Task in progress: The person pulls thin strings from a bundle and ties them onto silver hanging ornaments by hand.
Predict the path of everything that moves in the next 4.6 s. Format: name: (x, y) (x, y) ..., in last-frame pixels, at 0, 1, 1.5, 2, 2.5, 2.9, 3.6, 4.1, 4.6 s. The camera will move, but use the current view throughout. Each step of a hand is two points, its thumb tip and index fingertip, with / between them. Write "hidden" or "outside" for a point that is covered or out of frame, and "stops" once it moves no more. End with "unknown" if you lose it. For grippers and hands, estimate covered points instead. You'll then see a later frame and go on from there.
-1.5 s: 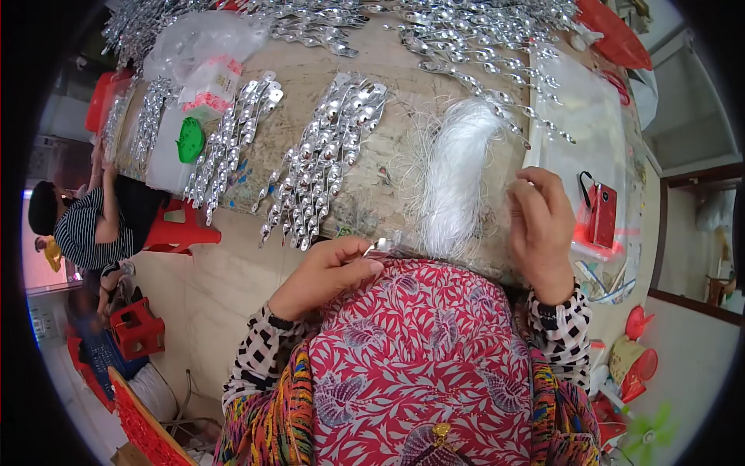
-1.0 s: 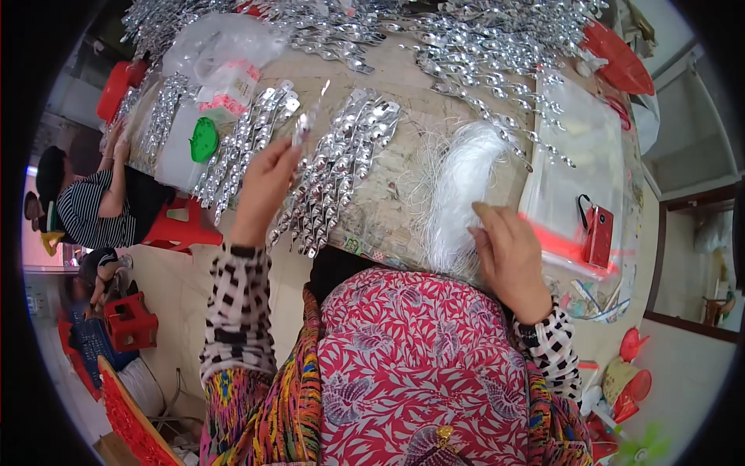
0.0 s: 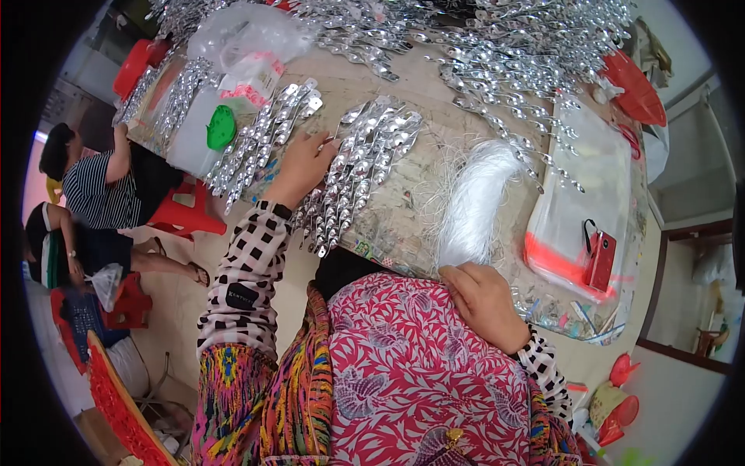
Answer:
silver spiral ornament: (319, 151) (309, 170) stops
silver spiral ornament: hidden (253, 140) (260, 134) (483, 283) (472, 261) (503, 254) (586, 272) (667, 292) (698, 390)
left hand: (334, 144)/(325, 135) (265, 152)/(261, 149) (263, 155)/(261, 147) (429, 289)/(432, 285) (416, 278)/(419, 269) (423, 275)/(425, 256) (413, 263)/(423, 250) (414, 267)/(421, 257) (412, 267)/(420, 257)
right hand: (453, 288)/(447, 274) (451, 287)/(445, 275) (451, 288)/(447, 277) (452, 293)/(445, 277) (490, 259)/(469, 265) (466, 264)/(448, 253) (697, 355)/(704, 364) (712, 367)/(708, 381) (692, 365)/(686, 368)

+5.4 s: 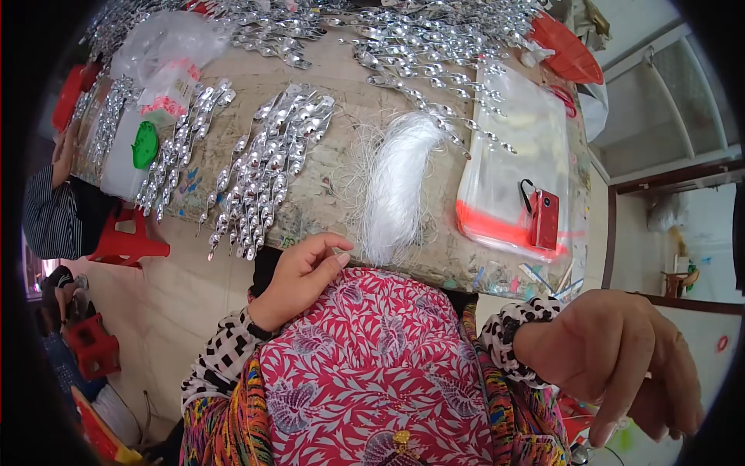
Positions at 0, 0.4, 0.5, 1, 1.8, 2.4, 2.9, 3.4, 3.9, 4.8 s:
silver spiral ornament: (684, 394) (678, 420) (566, 255) (405, 182) (342, 240) (287, 234) (278, 236) (278, 226) (311, 152) (321, 150)
thin white string: hidden hidden hidden hidden hidden hidden (349, 130) (357, 118) (353, 148) (352, 157)
left hand: (342, 259)/(349, 248) (339, 256)/(346, 245) (334, 246)/(341, 234) (384, 229)/(391, 202) (335, 260)/(341, 242) (288, 240)/(297, 240) (283, 245)/(286, 255) (288, 234)/(291, 235) (334, 160)/(335, 146) (342, 165)/(340, 159)
right hand: (661, 439)/(658, 445) (628, 383)/(642, 359) (573, 281)/(553, 248) (339, 267)/(339, 254) (385, 208)/(380, 211) (367, 154)/(367, 146) (356, 122)/(353, 118) (362, 116)/(370, 118) (361, 145)/(367, 147) (361, 148)/(365, 147)

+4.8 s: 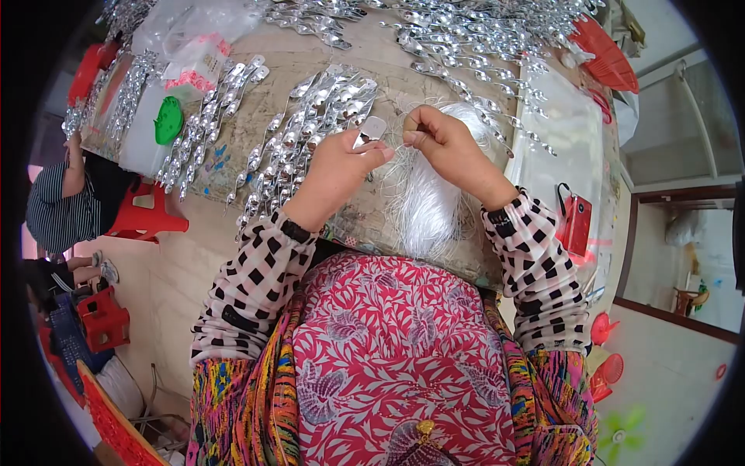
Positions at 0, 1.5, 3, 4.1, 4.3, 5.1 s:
silver spiral ornament: (367, 135) (352, 126) (359, 171) (381, 195) (384, 202) hidden
thin white string: (399, 146) (386, 143) (451, 121) (414, 173) (411, 174) (404, 177)
left hand: (390, 153)/(386, 147) (378, 141)/(370, 142) (364, 148)/(386, 154) (389, 180)/(404, 168) (395, 186)/(405, 166) (381, 182)/(391, 157)
right hand: (409, 137)/(413, 137) (396, 147)/(393, 142) (510, 90)/(504, 88) (422, 181)/(422, 177) (424, 181)/(423, 174) (427, 180)/(431, 154)

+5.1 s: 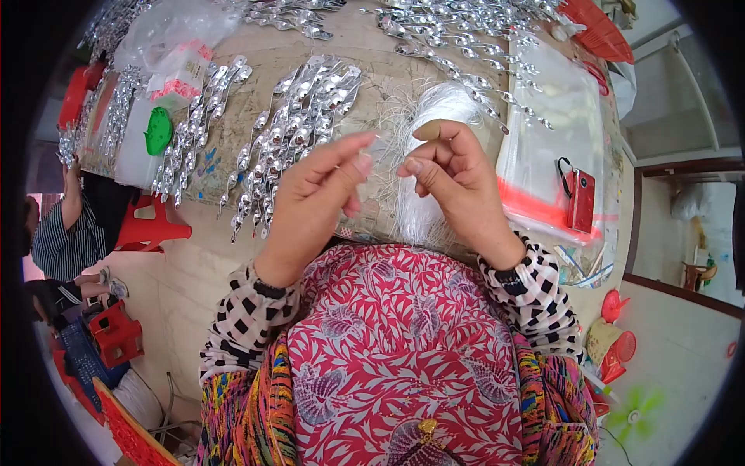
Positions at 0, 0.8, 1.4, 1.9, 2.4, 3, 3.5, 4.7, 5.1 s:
silver spiral ornament: hidden hidden (195, 307) (215, 277) (215, 277) (213, 278) (214, 278) hidden hidden
thin white string: (389, 161) (305, 124) (268, 183) (320, 185) (316, 196) (316, 192) (316, 191) (426, 216) (428, 215)
left hand: (364, 169)/(373, 142) (191, 162)/(185, 138) (229, 218)/(226, 194) (293, 224)/(301, 199) (300, 226)/(307, 199) (295, 218)/(298, 197) (294, 217)/(296, 198) (395, 244)/(418, 239) (407, 218)/(414, 216)
right hand: (413, 162)/(416, 135) (422, 127)/(418, 112) (321, 181)/(307, 174) (349, 178)/(343, 165) (336, 194)/(325, 186) (345, 182)/(337, 179) (350, 187)/(337, 177) (446, 204)/(452, 203) (450, 207)/(449, 203)

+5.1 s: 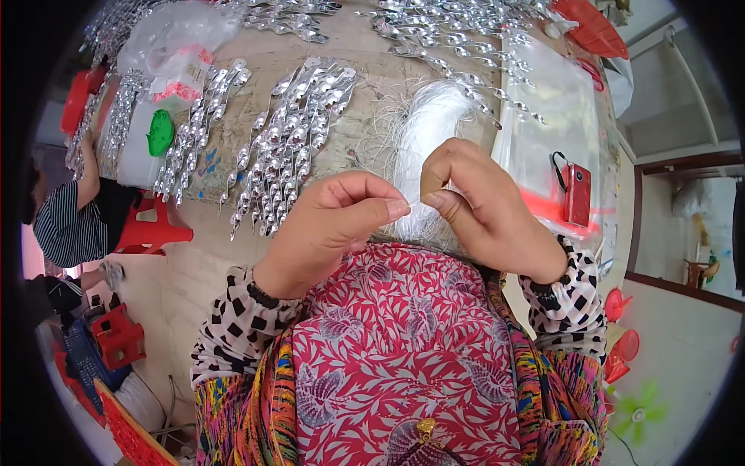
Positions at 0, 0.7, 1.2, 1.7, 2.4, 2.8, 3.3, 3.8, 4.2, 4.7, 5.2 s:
thin white string: (416, 203) (409, 204) (394, 175) (385, 186) (391, 230) (392, 211) (402, 178) (410, 187) (413, 196) (442, 171) (463, 143)
left hand: (395, 206)/(402, 205) (392, 204)/(396, 204) (379, 187)/(387, 181) (379, 194)/(383, 191) (393, 225)/(393, 225) (381, 213)/(384, 213) (377, 200)/(379, 197) (390, 210)/(401, 209) (392, 208)/(400, 212) (379, 227)/(382, 227) (362, 244)/(375, 234)
right hand: (437, 195)/(436, 191) (429, 213)/(422, 204) (413, 201)/(404, 198) (409, 224)/(394, 204) (406, 214)/(394, 191) (389, 223)/(384, 193) (418, 173)/(429, 139) (432, 176)/(433, 154) (437, 191)/(423, 180) (502, 120)/(509, 106) (492, 116)/(501, 106)

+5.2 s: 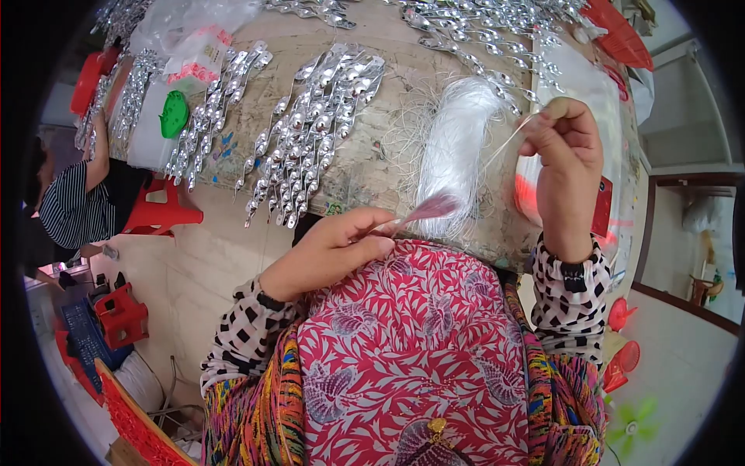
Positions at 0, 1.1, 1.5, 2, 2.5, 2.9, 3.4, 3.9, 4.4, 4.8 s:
silver spiral ornament: (396, 224) (257, 145) stops
silver spiral ornament: hidden hidden hidden (205, 98) (184, 88) (318, 200) (368, 236) (332, 224) (314, 209) (308, 164)
thin white string: hidden hidden hidden hidden hidden hidden hidden hidden (384, 108) (363, 144)
left hand: (389, 242)/(402, 233) (262, 96)/(261, 87) (204, 104)/(198, 94) (206, 104)/(205, 100) (184, 93)/(182, 88) (293, 207)/(300, 194) (367, 252)/(375, 233) (327, 228)/(339, 232) (321, 216)/(330, 213) (340, 177)/(339, 164)
right hand: (534, 123)/(544, 113) (414, 253)/(408, 245) (416, 253)/(410, 244) (414, 254)/(408, 244) (417, 252)/(411, 242) (430, 222)/(433, 175) (388, 229)/(379, 210) (401, 117)/(400, 109) (394, 112)/(391, 107) (389, 141)/(378, 135)

